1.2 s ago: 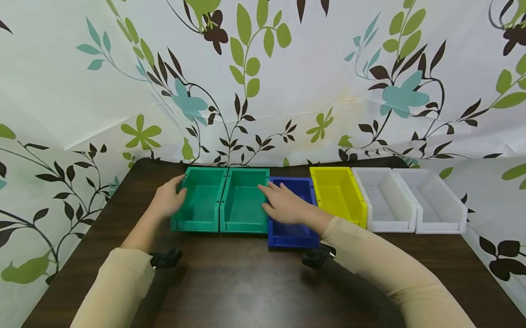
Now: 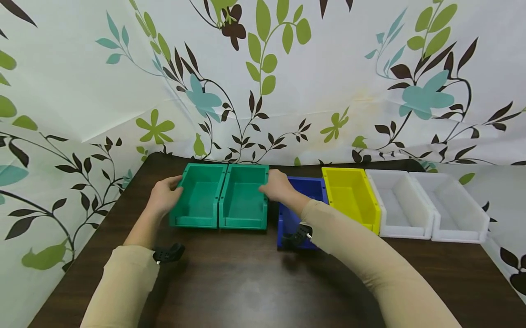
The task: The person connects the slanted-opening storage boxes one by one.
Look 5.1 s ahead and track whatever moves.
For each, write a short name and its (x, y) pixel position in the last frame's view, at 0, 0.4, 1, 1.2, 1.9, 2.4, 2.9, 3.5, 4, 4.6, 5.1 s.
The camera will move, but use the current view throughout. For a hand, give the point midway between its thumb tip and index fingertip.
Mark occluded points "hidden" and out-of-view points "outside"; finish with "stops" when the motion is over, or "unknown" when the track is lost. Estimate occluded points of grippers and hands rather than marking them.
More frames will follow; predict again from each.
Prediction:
green storage bin: (245, 197) (246, 194) (248, 190) (248, 190) (250, 187) (251, 186) (251, 185) (250, 185) (250, 187) hidden hidden
right hand: (260, 189) (264, 181) (268, 177) (268, 177) (268, 172) (269, 171) (259, 165) (234, 169) (220, 179) unknown

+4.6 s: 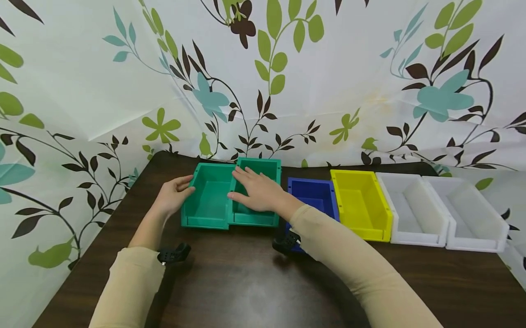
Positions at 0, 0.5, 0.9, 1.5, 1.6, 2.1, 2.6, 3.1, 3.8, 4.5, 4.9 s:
blue storage bin: (313, 210) (313, 210) (313, 210) (313, 210) (313, 210) (313, 210) (313, 210) (313, 210) (313, 210) (312, 217) (298, 215)

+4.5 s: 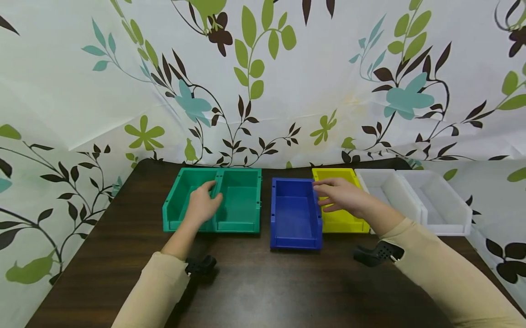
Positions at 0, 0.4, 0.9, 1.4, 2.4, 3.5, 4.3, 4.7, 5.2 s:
blue storage bin: (296, 214) (283, 213) (283, 213) (284, 197) (282, 195) (282, 192) stops
right hand: (313, 187) (304, 191) (301, 191) (304, 180) (301, 177) (301, 175) (299, 173) (281, 168) (262, 172)

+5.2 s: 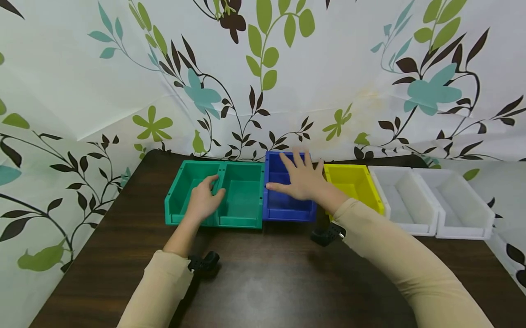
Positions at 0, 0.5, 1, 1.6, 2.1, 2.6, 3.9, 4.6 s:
blue storage bin: (290, 187) (290, 187) (289, 188) (288, 192) (288, 194) stops
left hand: (217, 182) (217, 182) (217, 182) (217, 182) (217, 182) (217, 182) (247, 182) (261, 190)
right hand: (272, 167) (262, 181) (261, 184) (261, 187) (261, 190) (260, 192) (288, 195) (344, 185)

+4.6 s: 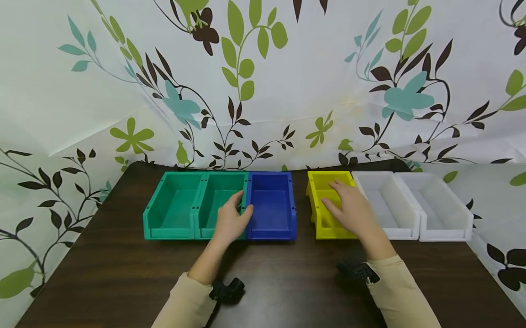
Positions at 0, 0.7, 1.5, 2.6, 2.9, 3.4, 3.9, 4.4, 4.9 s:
green storage bin: (222, 206) (215, 205) stops
blue storage bin: (270, 206) (263, 206) (260, 206) stops
yellow storage bin: (335, 205) (329, 204) (315, 200) (313, 199) (312, 198) (309, 195) (309, 197) (307, 203) (307, 206)
left hand: (244, 199) (236, 199) stops
right hand: (326, 192) (335, 189) (339, 190) (334, 188) (331, 185) (313, 182) (283, 190) (280, 198) (280, 202)

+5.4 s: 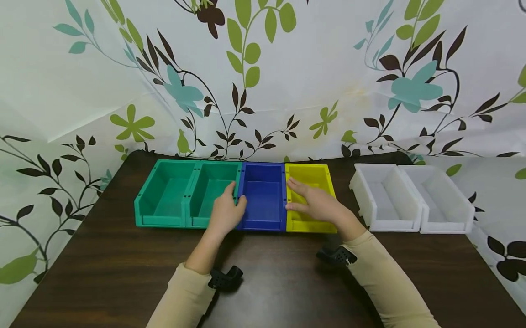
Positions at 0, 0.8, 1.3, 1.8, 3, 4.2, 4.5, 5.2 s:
green storage bin: (166, 194) (167, 195) (167, 195) (156, 195) (136, 197) stops
green storage bin: (215, 195) (216, 196) (216, 196) (204, 196) (185, 197) stops
blue storage bin: (263, 197) (263, 197) (263, 197) (250, 198) (232, 197) stops
yellow storage bin: (311, 198) (313, 198) (312, 199) (300, 199) (282, 196) stops
white storage bin: (387, 198) (387, 198) (389, 196) (378, 197) (341, 188) (336, 185) stops
left hand: (236, 189) (289, 184) (286, 182) (273, 183) (255, 182) (255, 183) unknown
right hand: (285, 194) (353, 170) (390, 174) (388, 171) (361, 180) (356, 176) (357, 175) (357, 167)

